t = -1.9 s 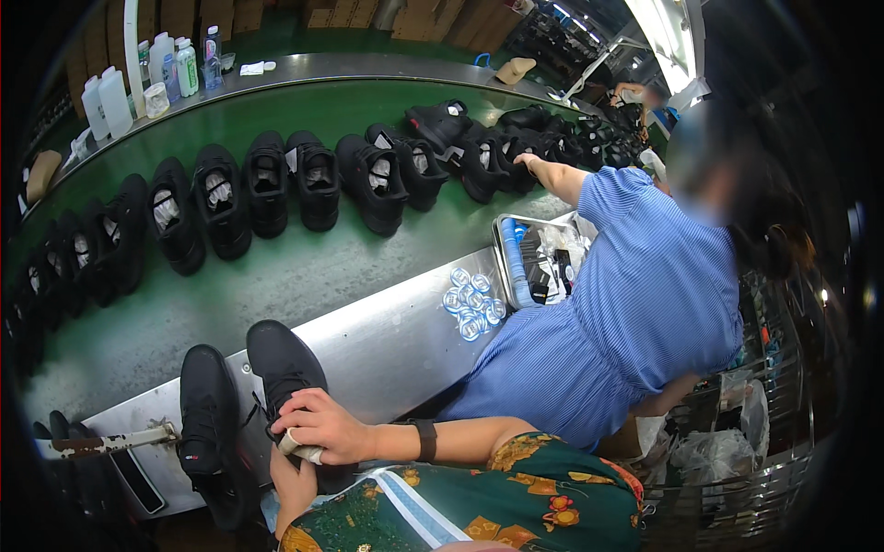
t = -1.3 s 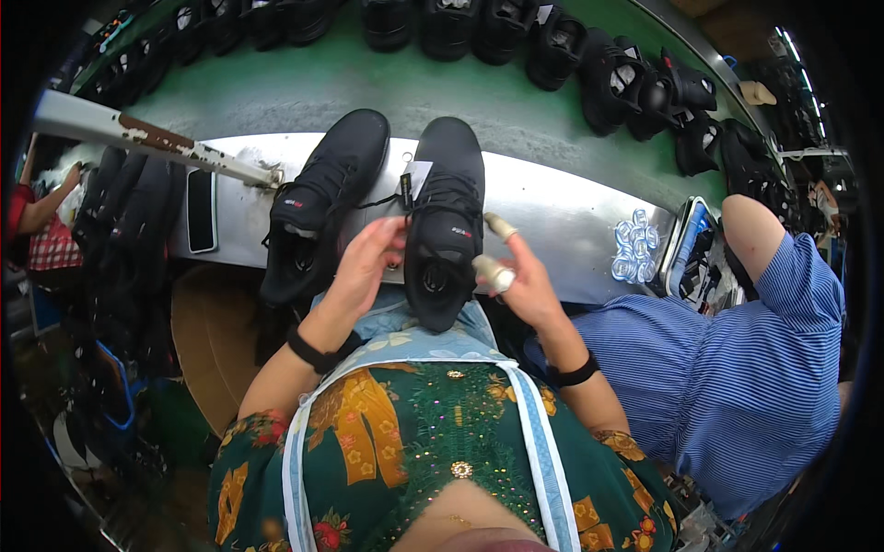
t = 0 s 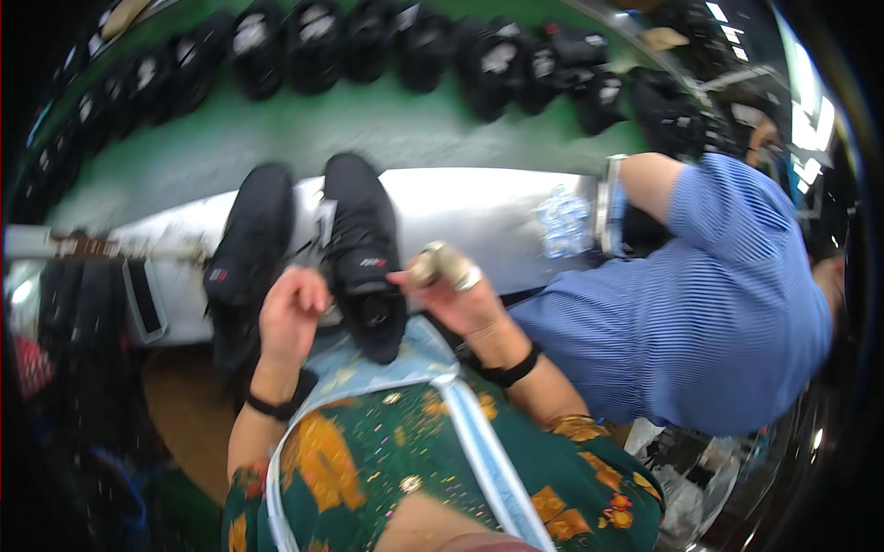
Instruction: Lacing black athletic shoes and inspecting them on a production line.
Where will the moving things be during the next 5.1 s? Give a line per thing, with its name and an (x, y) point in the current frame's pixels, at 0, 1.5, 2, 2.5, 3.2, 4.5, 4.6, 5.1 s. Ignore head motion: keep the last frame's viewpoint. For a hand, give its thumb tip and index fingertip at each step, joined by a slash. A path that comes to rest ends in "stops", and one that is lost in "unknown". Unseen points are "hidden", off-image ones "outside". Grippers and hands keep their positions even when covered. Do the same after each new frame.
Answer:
black athletic shoe: (363, 253) (342, 254) (349, 257) (354, 262) (360, 261) (371, 266) stops
black shoelace: (359, 235) (348, 241) (353, 243) (351, 243) (361, 246) (370, 255) (372, 257) (389, 268)
left hand: (296, 283)/(305, 310) (295, 238)/(305, 235) (331, 240)/(318, 242) (336, 250)/(324, 254) (348, 270)/(336, 270) (360, 300)/(353, 295) (348, 305)/(341, 303) (338, 317)/(332, 312)
right hand: (445, 257)/(419, 268) (368, 218)/(357, 190) (365, 230)/(349, 207) (365, 242)/(353, 208) (381, 260)/(367, 227) (409, 261)/(391, 233) (430, 237)/(419, 210) (430, 236)/(414, 213)

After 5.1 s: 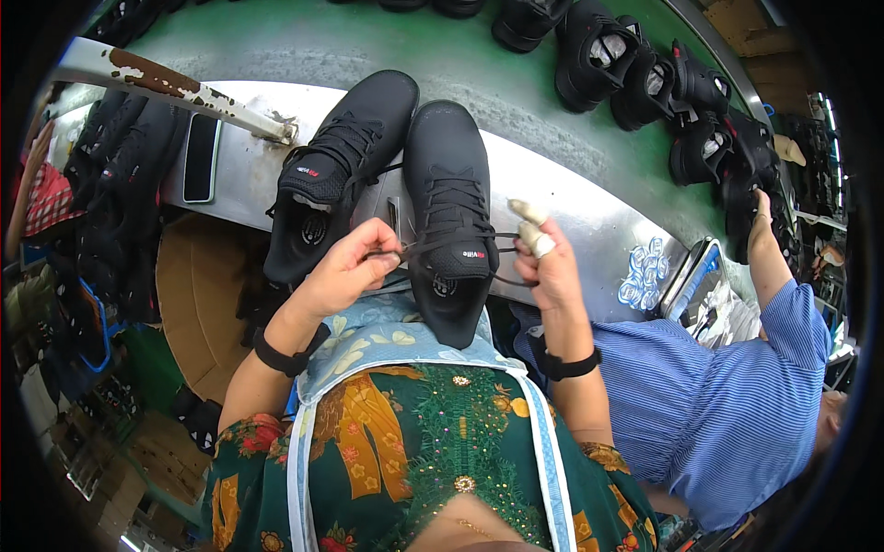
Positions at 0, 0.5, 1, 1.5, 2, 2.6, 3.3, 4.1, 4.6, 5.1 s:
black athletic shoe: (450, 221) (452, 221) (456, 232) (456, 237) (456, 230) (457, 238) (474, 231) (456, 224) (457, 216) (452, 223)
black shoelace: (463, 235) (473, 229) (506, 231) (506, 230) (497, 229) (510, 231) (475, 224) (466, 216) (464, 210) (456, 216)
left hand: (397, 260)/(394, 252) (398, 274)/(405, 268) (507, 206)/(503, 212) (503, 219)/(494, 220) (498, 193)/(500, 211) (506, 225)/(490, 228) (389, 147)/(426, 210) (428, 246)/(424, 235) (427, 248)/(418, 244) (325, 259)/(347, 276)
right hand: (524, 222)/(517, 193) (535, 225)/(529, 196) (540, 229)/(539, 195) (535, 231)/(538, 192) (535, 235)/(539, 199) (542, 234)/(541, 204) (556, 192)/(542, 176) (499, 130)/(499, 118) (502, 138)/(489, 128) (436, 166)/(433, 138)

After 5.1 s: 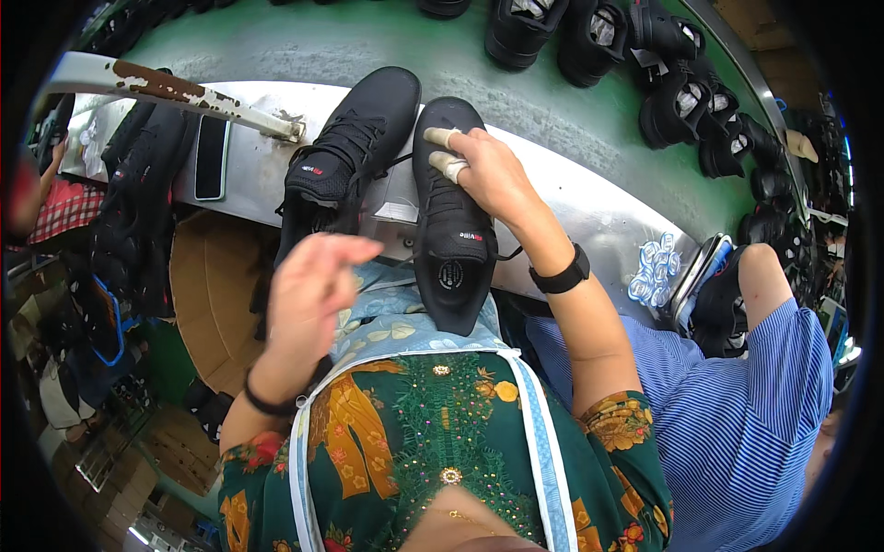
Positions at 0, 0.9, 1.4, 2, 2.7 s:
black athletic shoe: (453, 215) (450, 230) (475, 238) (486, 209) (470, 212)
black shoelace: (450, 207) (436, 191) (458, 196) (503, 181) (486, 170)
left hand: (325, 250)/(346, 266) (453, 125)/(485, 188) (426, 167)/(480, 181) (469, 204)/(459, 199) (338, 195)/(339, 245)
right hand: (436, 159)/(434, 133) (400, 304)/(386, 265) (447, 220)/(427, 203) (535, 112)/(508, 103) (475, 112)/(458, 115)

